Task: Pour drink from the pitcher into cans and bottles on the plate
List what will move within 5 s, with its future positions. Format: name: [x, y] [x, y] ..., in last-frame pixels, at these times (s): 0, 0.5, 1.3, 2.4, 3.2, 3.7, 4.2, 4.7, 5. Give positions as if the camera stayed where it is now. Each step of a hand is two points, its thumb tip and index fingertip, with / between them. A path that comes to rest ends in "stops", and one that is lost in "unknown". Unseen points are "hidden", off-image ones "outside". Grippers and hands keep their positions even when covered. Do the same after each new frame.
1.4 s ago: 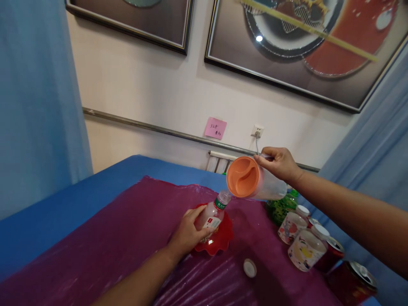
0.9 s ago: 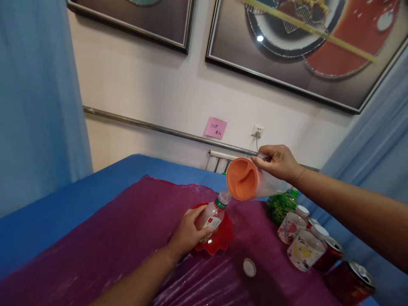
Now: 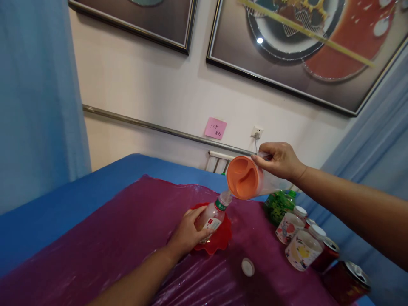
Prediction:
clear plastic pitcher: [265, 178] [266, 178] [265, 177] [259, 176] [254, 173] [250, 166] [249, 164] [252, 168] [252, 181]
orange pitcher lid: [242, 178] [244, 177] [242, 178] [238, 183] [234, 187] [231, 191] [230, 191] [233, 190] [244, 162]
right hand: [253, 156]/[267, 163] [253, 156]/[267, 162] [251, 158]/[265, 161] [246, 162]/[261, 164] [239, 169]/[255, 170] [231, 180]/[245, 177] [227, 188]/[241, 182] [235, 181]/[250, 178] [263, 156]/[273, 169]

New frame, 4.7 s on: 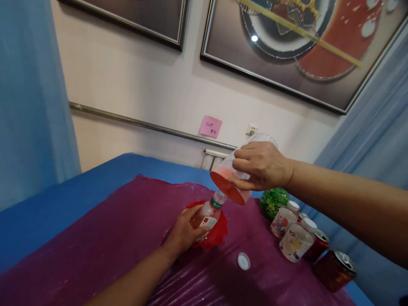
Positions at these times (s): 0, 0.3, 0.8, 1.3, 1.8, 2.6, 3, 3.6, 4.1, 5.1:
clear plastic pitcher: [246, 165] [247, 178] [241, 197] [244, 195] stops
orange pitcher lid: [228, 187] [239, 160] [247, 179] stops
clear bottle with green neck band: [208, 218] [207, 212] [207, 212] [212, 210] [212, 214] [212, 220] [212, 219] [208, 214] [213, 217] [314, 252]
white bottle cap: [244, 261] [244, 261] [244, 261] [246, 256] [242, 214] [227, 202] [226, 202] [218, 194] [223, 200] [331, 227]
right hand: [230, 179]/[244, 175] [257, 154]/[267, 166] [263, 187]/[258, 196] [246, 261]/[243, 249] [240, 215]/[244, 212] [227, 207]/[225, 194] [219, 206]/[226, 197] [226, 221]/[233, 196] [221, 207]/[228, 190] [303, 242]/[311, 236]

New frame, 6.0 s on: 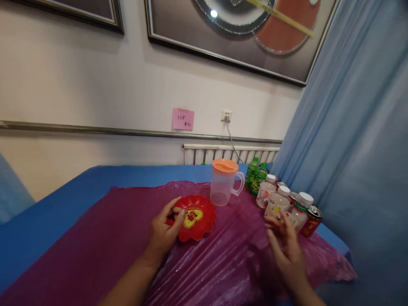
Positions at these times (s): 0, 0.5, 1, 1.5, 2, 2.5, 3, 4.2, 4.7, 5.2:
left hand: [183, 212]/[180, 199] [168, 206]/[146, 185] [157, 198]/[117, 180] [160, 199]/[125, 181] [162, 201]/[132, 182] [163, 203]/[138, 187] [132, 202]/[127, 204] [135, 209]/[130, 203] [126, 204]/[119, 198] [60, 285]/[56, 274]
right hand: [270, 234]/[281, 212] [222, 194]/[238, 172] [228, 194]/[248, 170] [222, 194]/[237, 171] [220, 197]/[233, 174] [167, 291]/[164, 269] outside outside unknown

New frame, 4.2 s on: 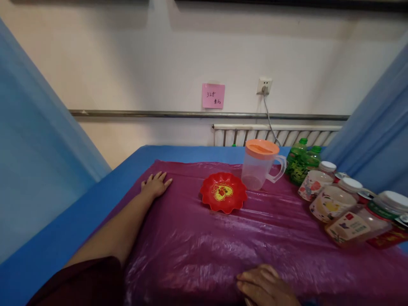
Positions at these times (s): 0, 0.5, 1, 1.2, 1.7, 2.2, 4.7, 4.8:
clear bottle with green neck band: [363, 222] [363, 222] [363, 222] [363, 222] [363, 222] [363, 222] [363, 222] [372, 213]
white bottle cap: [394, 201] [394, 201] [394, 201] [394, 201] [394, 201] [394, 201] [394, 201] [384, 191]
left hand: [172, 179]/[168, 174] [165, 174]/[159, 169] [127, 227]/[125, 218] [127, 236]/[127, 222] [123, 227]/[119, 212] [209, 167]/[208, 166] unknown

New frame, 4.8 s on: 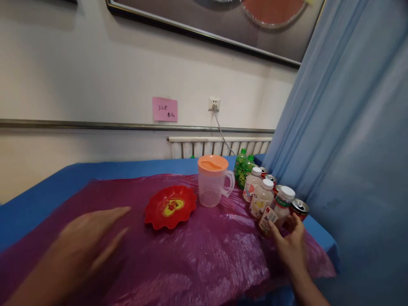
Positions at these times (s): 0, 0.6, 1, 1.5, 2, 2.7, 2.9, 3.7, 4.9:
orange pitcher lid: [213, 163] [213, 163] [213, 163] [213, 163] [213, 163] [213, 165] [213, 165] [107, 234] [96, 246]
clear bottle with green neck band: [275, 213] [264, 216] [206, 248] [206, 247] [219, 238] [226, 238] [226, 238] [226, 238] [226, 246]
white bottle cap: [287, 193] [280, 190] [194, 229] [196, 216] [217, 211] [231, 212] stops
left hand: [118, 239]/[127, 215] [180, 235]/[188, 226] [190, 239]/[209, 219] [200, 242]/[203, 205] [194, 183]/[199, 171] [211, 166]/[210, 169] [214, 164]/[212, 167] [116, 225]/[115, 230] [233, 220]/[239, 214]
right hand: [272, 220]/[291, 212] [256, 231]/[266, 214] [206, 262]/[207, 228] [206, 264]/[207, 231] [218, 254]/[223, 224] [226, 172]/[224, 183] [224, 172]/[223, 184] [228, 175]/[226, 183] [220, 257]/[224, 230]

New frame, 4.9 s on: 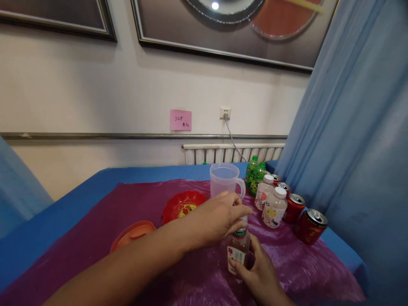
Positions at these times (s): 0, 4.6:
clear bottle with green neck band: [238, 250] [232, 198]
white bottle cap: [242, 218] [178, 246]
left hand: [245, 225]/[251, 220] [180, 247]/[179, 231]
right hand: [233, 261]/[237, 235] [229, 207]/[235, 191]

